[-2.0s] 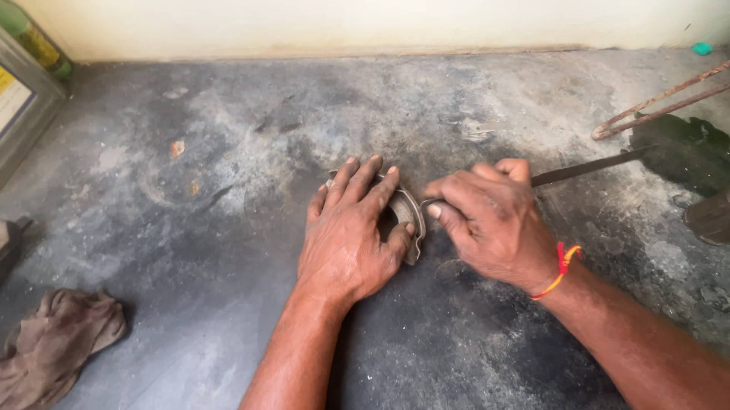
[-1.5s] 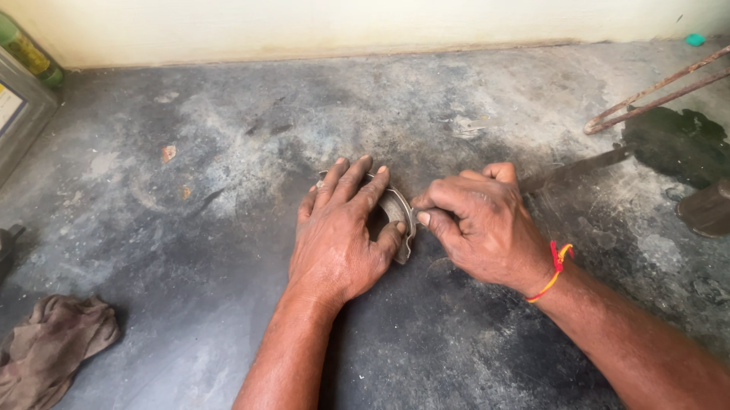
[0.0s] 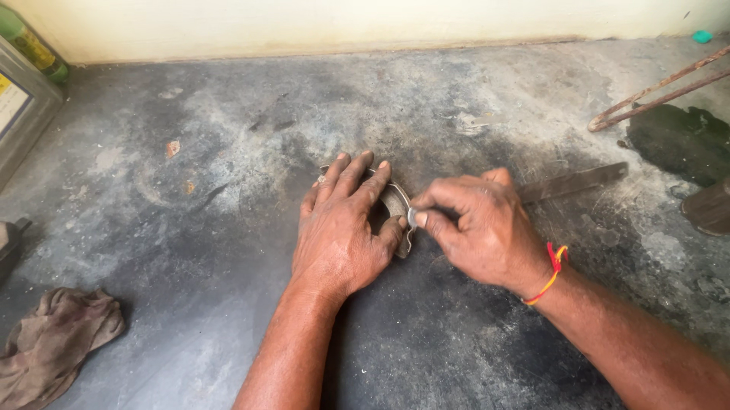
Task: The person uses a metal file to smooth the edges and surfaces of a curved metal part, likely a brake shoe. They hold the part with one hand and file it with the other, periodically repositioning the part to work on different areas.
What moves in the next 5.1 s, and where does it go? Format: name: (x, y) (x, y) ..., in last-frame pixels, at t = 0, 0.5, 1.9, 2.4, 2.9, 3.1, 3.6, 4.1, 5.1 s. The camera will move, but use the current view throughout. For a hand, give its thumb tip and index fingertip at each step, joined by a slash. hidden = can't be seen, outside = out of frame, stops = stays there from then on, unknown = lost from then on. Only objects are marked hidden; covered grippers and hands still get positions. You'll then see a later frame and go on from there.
long flat metal file blade: (522, 195) (520, 195) (531, 186) (530, 172) (534, 166) (535, 165) (524, 176) (520, 207) (527, 181)
left hand: (400, 225)/(387, 160) (397, 229)/(384, 163) (413, 222)/(367, 155) (414, 264)/(388, 180) (404, 265)/(388, 176) (404, 264)/(388, 178) (402, 265)/(386, 176) (401, 262)/(384, 177) (397, 257)/(398, 192)
right hand: (419, 216)/(422, 213) (424, 202)/(427, 198) (420, 193)/(429, 190) (414, 191)/(422, 189) (417, 194)/(423, 191) (422, 194)/(427, 192) (420, 194)/(419, 188) (413, 223)/(417, 223) (442, 193)/(431, 188)

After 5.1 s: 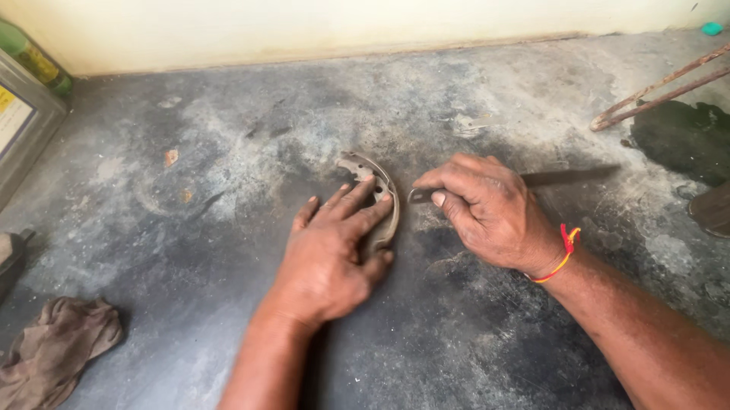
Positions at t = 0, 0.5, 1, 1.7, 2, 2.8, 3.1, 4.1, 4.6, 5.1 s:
curved metal brake shoe: (386, 194) (397, 211) (395, 208) (396, 211) (397, 212) (395, 205) (395, 204) (395, 204) (400, 210) (401, 212)
long flat metal file blade: (522, 182) (496, 177) (478, 186) (488, 191) (493, 187) (477, 187) (479, 189) (473, 196) (492, 193) (522, 177)
left hand: (392, 260)/(393, 195) (391, 271)/(395, 242) (390, 267)/(389, 242) stops
right hand: (436, 196)/(425, 191) (413, 227)/(403, 220) (401, 240)/(392, 237) (410, 240)/(406, 237) (407, 234)/(402, 224) (398, 237)/(394, 234) (402, 231)/(392, 234) (401, 233)/(393, 235) (406, 228)/(397, 233) (440, 208)/(431, 212)

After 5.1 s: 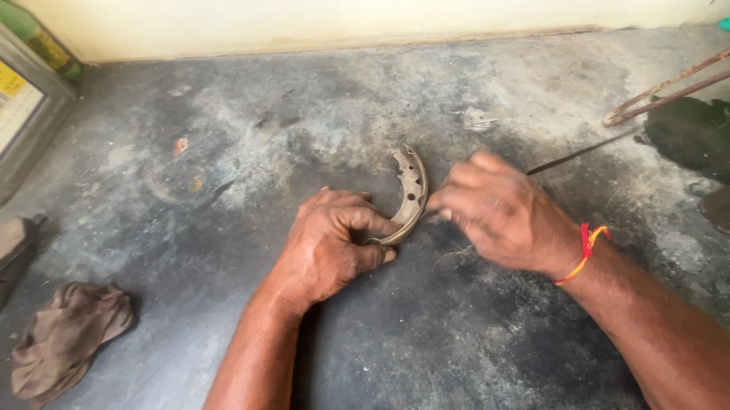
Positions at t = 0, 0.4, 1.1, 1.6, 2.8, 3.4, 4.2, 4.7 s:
curved metal brake shoe: (411, 205) (414, 203) (419, 203) (428, 206) (427, 203) (424, 204) (423, 205) (429, 204)
long flat metal file blade: (534, 171) (544, 167) (563, 175) (557, 174) (550, 177) (553, 192) (551, 197) (564, 201)
left hand: (398, 260)/(397, 235) (411, 259)/(400, 225) (431, 241)/(412, 200) (448, 241)/(418, 180) (439, 236)/(429, 200) (436, 233)/(429, 198) (431, 231)/(424, 202) (435, 235)/(430, 206)
right hand: (450, 202)/(441, 205) (446, 185)/(443, 177) (441, 170)/(448, 160) (435, 170)/(441, 165) (431, 164)/(440, 164) (432, 171)/(442, 175) (436, 169)/(450, 175) (440, 174)/(452, 177)

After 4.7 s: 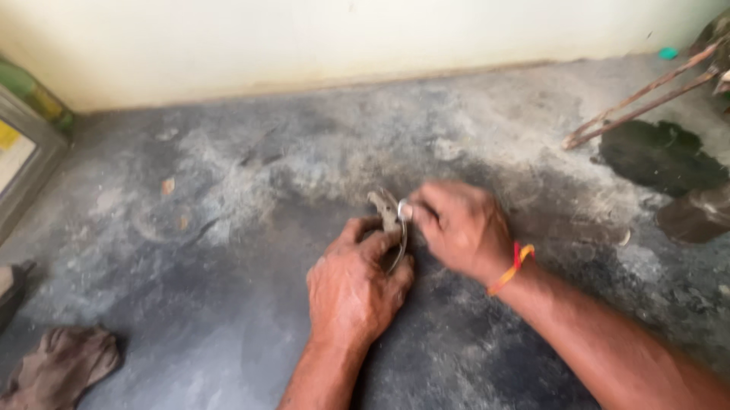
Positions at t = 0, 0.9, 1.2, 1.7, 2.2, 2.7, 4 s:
curved metal brake shoe: (396, 233) (390, 238) (389, 235) (388, 236) (388, 234) (389, 237) (366, 217)
long flat metal file blade: (516, 224) (515, 229) (511, 238) (513, 240) (513, 237) (527, 221) (532, 219)
left hand: (403, 262)/(398, 234) (402, 271)/(384, 230) (394, 264)/(380, 233) (396, 262)/(383, 230) (396, 265)/(382, 226) (412, 266)/(370, 213) (353, 255)/(349, 190)
right hand: (404, 205)/(416, 207) (405, 212)/(417, 211) (400, 217)/(411, 217) (400, 224)/(413, 224) (401, 233)/(415, 233) (418, 184)/(430, 180) (424, 181)/(433, 179)

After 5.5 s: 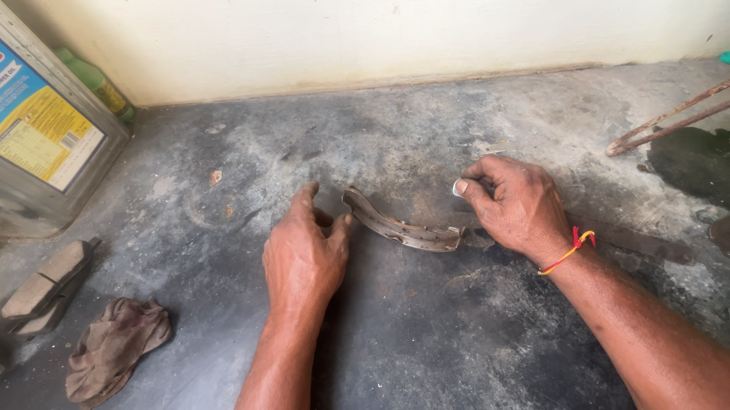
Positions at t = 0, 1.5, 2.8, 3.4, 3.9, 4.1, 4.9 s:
curved metal brake shoe: (397, 231) (391, 232) (384, 233) (377, 222) (398, 222) (390, 220) (405, 225)
long flat metal file blade: (573, 224) (555, 219) (519, 235) (568, 216) (573, 217) stops
left hand: (347, 221)/(312, 184) (328, 237)/(303, 187) (366, 224)/(372, 207) (419, 287)/(378, 238) (353, 214)/(362, 240) (344, 216)/(351, 248) (363, 231)/(349, 239)
right hand: (460, 185)/(470, 184) (452, 250)/(439, 198) (419, 290)/(420, 261) (442, 217)/(464, 206) (448, 212)/(468, 205) (447, 214)/(467, 206) (453, 212)/(470, 198)

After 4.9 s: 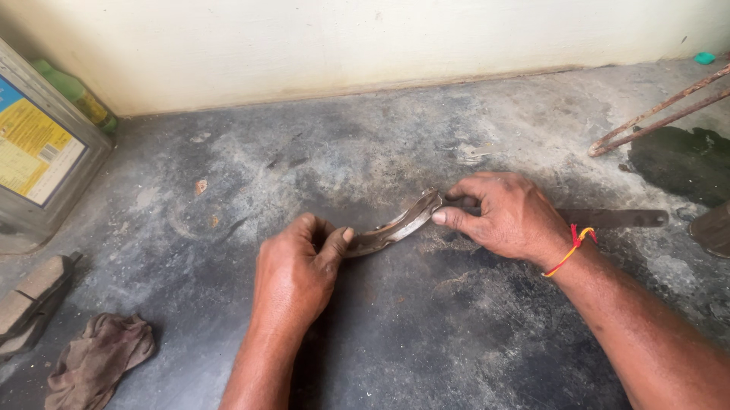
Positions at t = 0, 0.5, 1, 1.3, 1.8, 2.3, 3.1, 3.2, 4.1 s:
curved metal brake shoe: (391, 231) (374, 237) (373, 238) (370, 238) (375, 232) (388, 225) (416, 228) stops
long flat metal file blade: (557, 216) (561, 219) (552, 222) (537, 224) (551, 222) (521, 214) (533, 225) (517, 237) (522, 233)
left hand: (349, 238)/(335, 247) (323, 212)/(310, 199) (336, 207)/(322, 189) (346, 218)/(326, 185) (396, 302)/(349, 228) (416, 276)/(383, 229) (420, 279)/(408, 239) stops
right hand: (439, 217)/(456, 202) (447, 213)/(460, 201) (445, 229)/(438, 214) (415, 274)/(397, 254) (480, 240)/(481, 208) (450, 210)/(463, 206) (445, 213)/(450, 204) (436, 220)/(442, 213) (437, 225)/(444, 211)

